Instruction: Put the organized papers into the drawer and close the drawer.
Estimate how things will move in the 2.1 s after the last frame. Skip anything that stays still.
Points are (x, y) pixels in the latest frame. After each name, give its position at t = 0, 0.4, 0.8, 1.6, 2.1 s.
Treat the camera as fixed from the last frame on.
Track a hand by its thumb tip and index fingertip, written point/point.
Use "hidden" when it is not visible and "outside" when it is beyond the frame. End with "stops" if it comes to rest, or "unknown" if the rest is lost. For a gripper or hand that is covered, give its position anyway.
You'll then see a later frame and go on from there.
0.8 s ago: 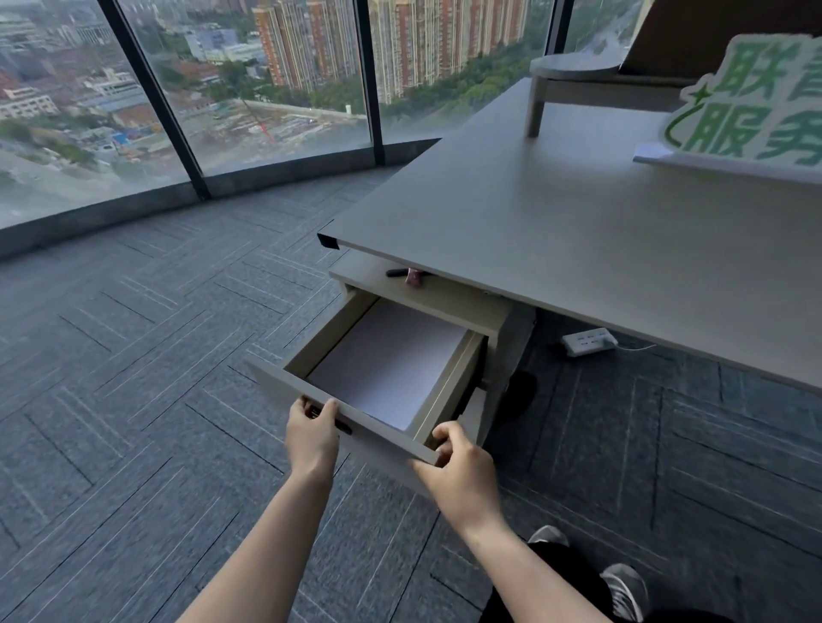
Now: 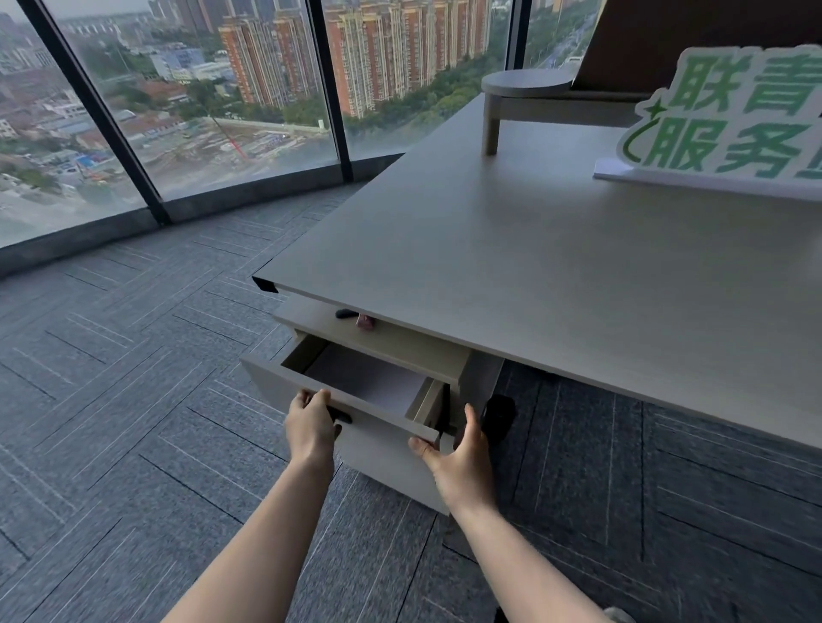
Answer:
light grey cabinet drawer: (349, 397) (360, 378) (373, 369) stops
left hand: (325, 394)/(327, 394) (337, 366)/(343, 367) (343, 351)/(349, 353) (347, 350)/(347, 351) unknown
right hand: (408, 439)/(467, 401) (427, 406)/(475, 384) (432, 390)/(462, 377) (434, 393)/(458, 377) unknown

